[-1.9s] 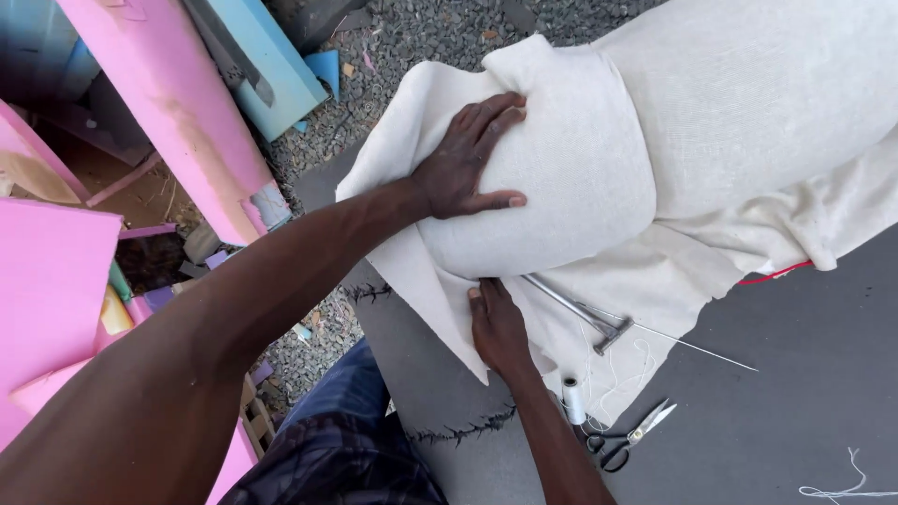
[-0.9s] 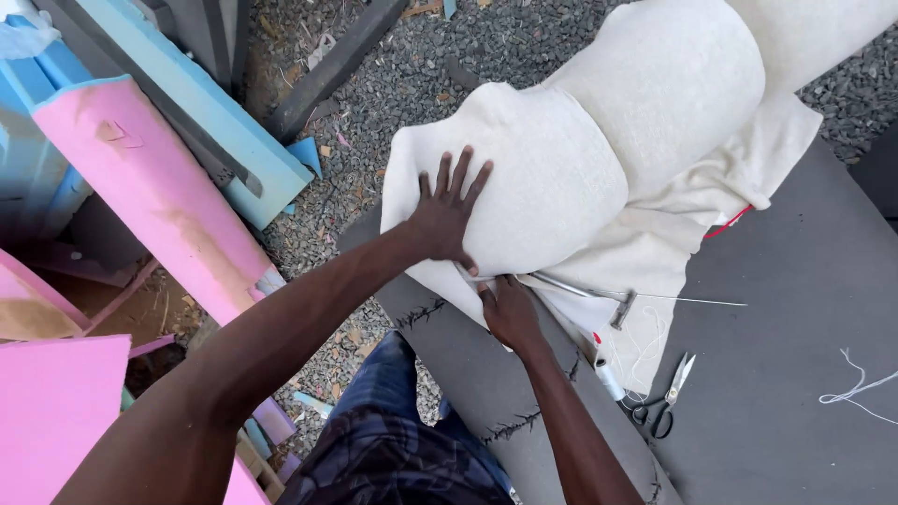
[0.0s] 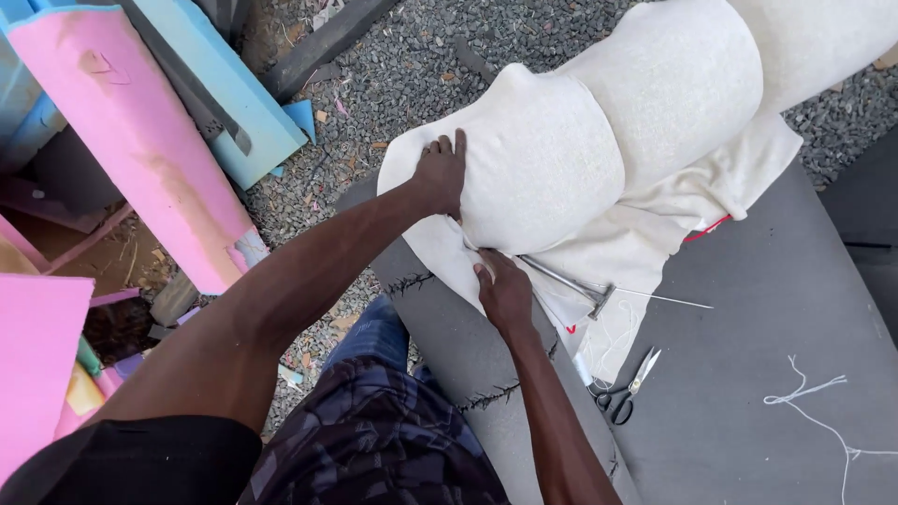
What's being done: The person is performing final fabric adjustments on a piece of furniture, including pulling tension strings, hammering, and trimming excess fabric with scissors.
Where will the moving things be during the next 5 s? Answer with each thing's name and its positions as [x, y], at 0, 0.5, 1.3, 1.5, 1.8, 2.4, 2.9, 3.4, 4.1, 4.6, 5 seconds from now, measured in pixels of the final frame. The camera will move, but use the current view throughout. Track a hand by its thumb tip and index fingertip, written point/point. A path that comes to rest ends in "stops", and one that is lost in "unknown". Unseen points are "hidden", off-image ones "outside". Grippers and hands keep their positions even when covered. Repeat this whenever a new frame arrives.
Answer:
white upholstery fabric: [589, 175] [595, 162] [591, 137] [582, 148] [575, 128] [575, 136] [599, 149] [581, 180] [571, 170] [579, 167] [582, 172]
left hand: [464, 224]/[463, 134] [458, 216]/[465, 128] [475, 173]/[470, 114] [494, 95]/[482, 109] [534, 77]/[510, 101] [503, 81]/[484, 89] [598, 160]/[621, 117] [445, 161]/[429, 140] [429, 175]/[415, 141] [433, 169]/[408, 138] [428, 160]/[401, 132]
right hand: [482, 266]/[484, 253] [477, 253]/[468, 239] [526, 118]/[584, 104] [545, 123]/[595, 103] [560, 96]/[610, 79] [524, 106]/[541, 86] [423, 165]/[416, 165] [456, 231]/[509, 218] [411, 208]/[428, 192] [423, 196]/[442, 186] [463, 241]/[469, 234]

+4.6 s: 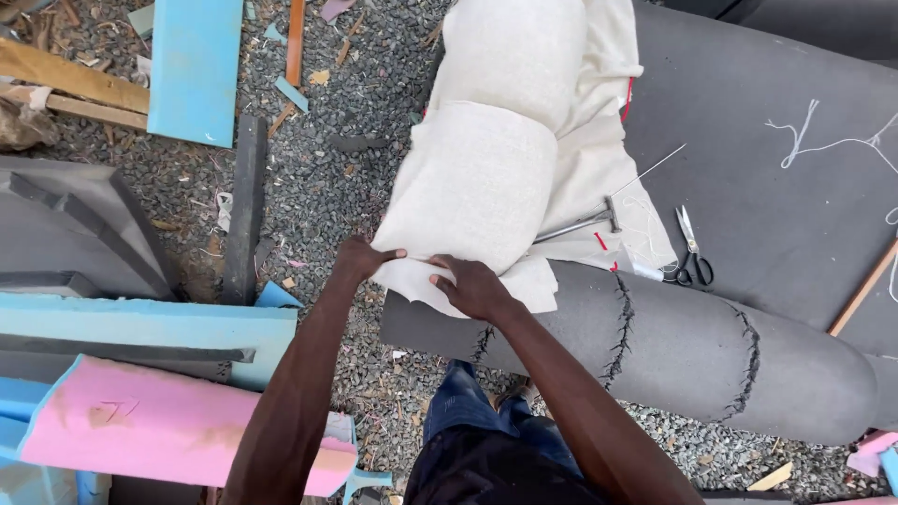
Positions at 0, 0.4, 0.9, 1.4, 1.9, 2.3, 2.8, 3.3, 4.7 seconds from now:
white upholstery fabric: [505, 154] [510, 155] [530, 154] [540, 153] [534, 146] [533, 149] [540, 152] [547, 152] [525, 167]
black-handled scissors: [692, 248] [692, 248] [692, 248] [692, 248] [692, 248] [692, 248] [692, 248] [683, 255] [684, 338]
left hand: [410, 250]/[370, 246] [401, 248]/[362, 246] [450, 241]/[421, 223] [513, 272]/[465, 198] [504, 276]/[456, 198] [505, 277]/[456, 197] [511, 276]/[463, 196] [528, 268]/[476, 191] [537, 328]/[536, 300]
right hand: [430, 277]/[433, 257] [485, 278]/[483, 269] [515, 271]/[513, 270] [513, 267]/[514, 277] [563, 237]/[560, 239] [551, 242]/[546, 236] [659, 258]/[657, 261] [690, 275]/[699, 275] [676, 368]/[697, 374]

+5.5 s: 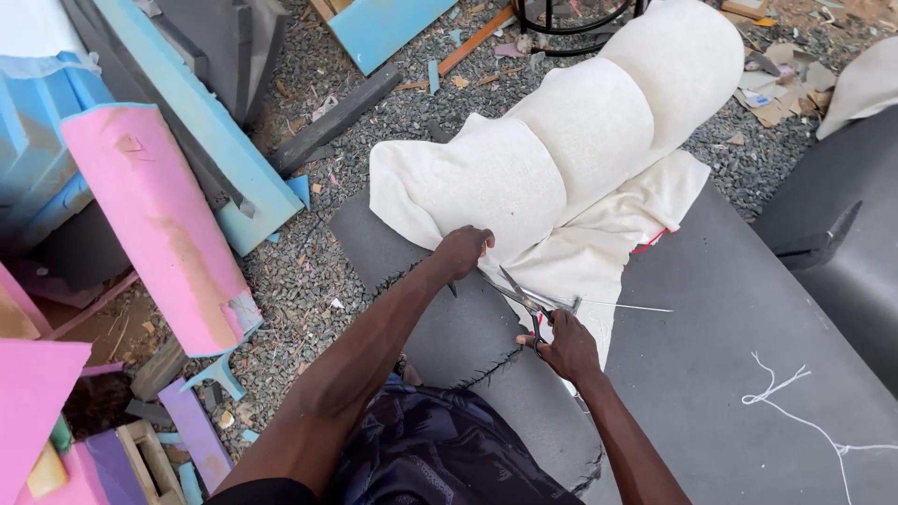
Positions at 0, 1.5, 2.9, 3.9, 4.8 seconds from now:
black-handled scissors: [529, 304] [512, 281] [497, 301] [483, 283] [441, 259]
narrow strip of white fabric: hidden hidden [451, 274] [460, 274] [415, 268]
left hand: [483, 256]/[485, 254] [483, 254]/[486, 258] [457, 277]/[462, 283] [467, 276]/[471, 283] [422, 278]/[425, 282]
right hand: [518, 343]/[551, 329] [511, 307]/[531, 286] [506, 300]/[508, 333] [488, 285]/[486, 317] [447, 270]/[453, 294]

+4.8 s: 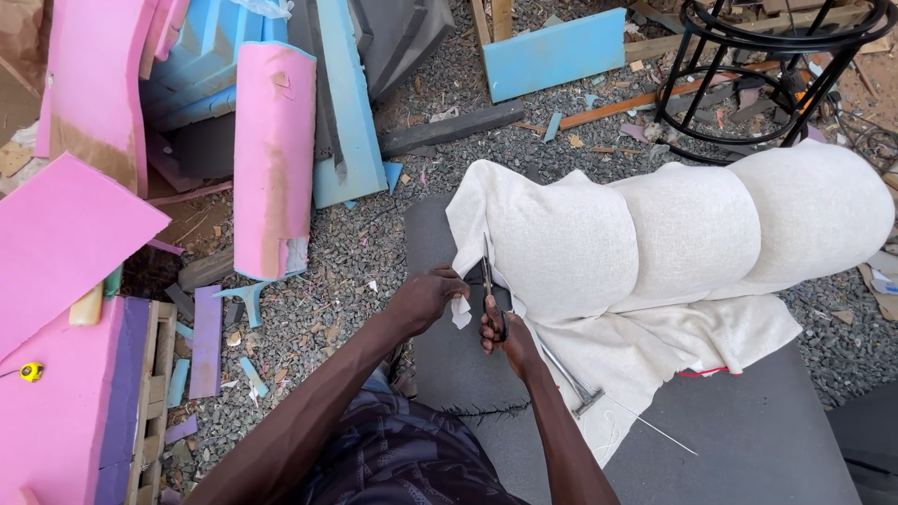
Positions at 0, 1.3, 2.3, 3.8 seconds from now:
black-handled scissors: [488, 285] [463, 226] [442, 167] [443, 162]
narrow strip of white fabric: [462, 281] [403, 210] [372, 74] [375, 166]
left hand: [463, 292]/[464, 297] [391, 224]/[399, 232] [334, 68]/[332, 81] [311, 135]/[312, 145]
right hand: [488, 297]/[483, 322] [460, 232]/[455, 264] [436, 173]/[433, 199] [443, 181]/[427, 183]

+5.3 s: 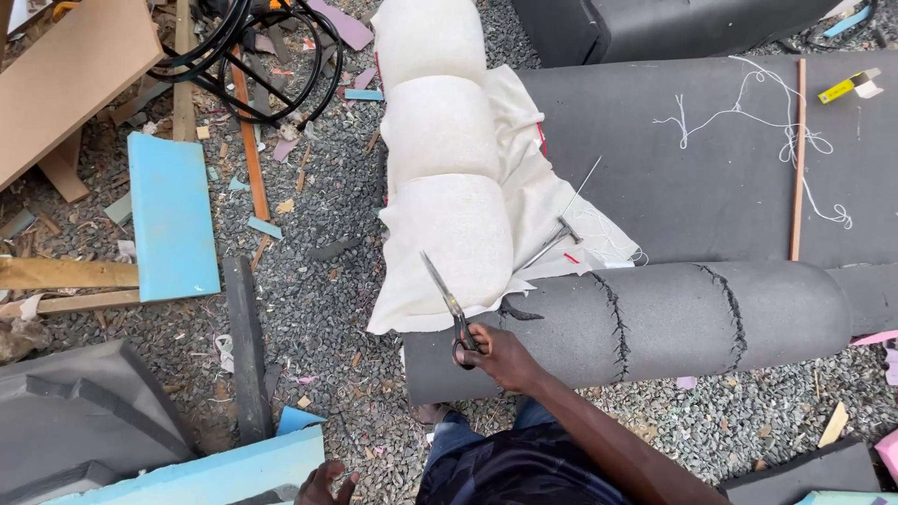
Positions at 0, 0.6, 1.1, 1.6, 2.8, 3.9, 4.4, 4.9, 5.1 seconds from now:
black-handled scissors: [455, 309] [601, 235] [592, 222] stops
left hand: [354, 468]/[341, 467] [454, 364]/[440, 363] unknown
right hand: [457, 355]/[456, 344] [610, 262]/[611, 270] [607, 244]/[608, 232] [613, 208]/[613, 203] [630, 212]/[617, 218] [561, 304]/[553, 306] [560, 312]/[551, 314] stops

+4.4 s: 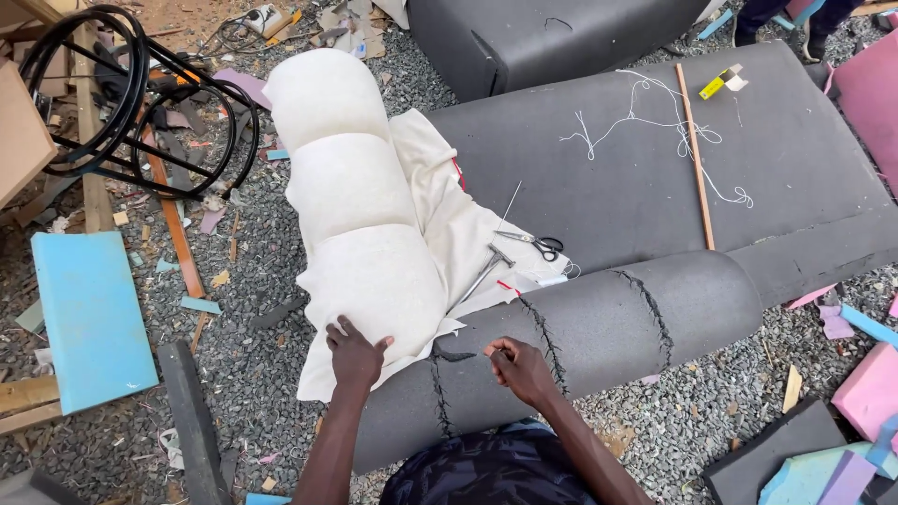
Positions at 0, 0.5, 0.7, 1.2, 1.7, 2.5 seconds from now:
left hand: [391, 337]/[340, 321] [398, 349]/[340, 321] [398, 355]/[340, 322] [398, 355]/[340, 320] [396, 357]/[366, 300] [406, 260]/[359, 249]
right hand: [493, 350]/[487, 352] [494, 352]/[489, 354] [497, 352]/[491, 354] [505, 353]/[500, 357] [511, 355]/[502, 359] [491, 280]/[486, 279]

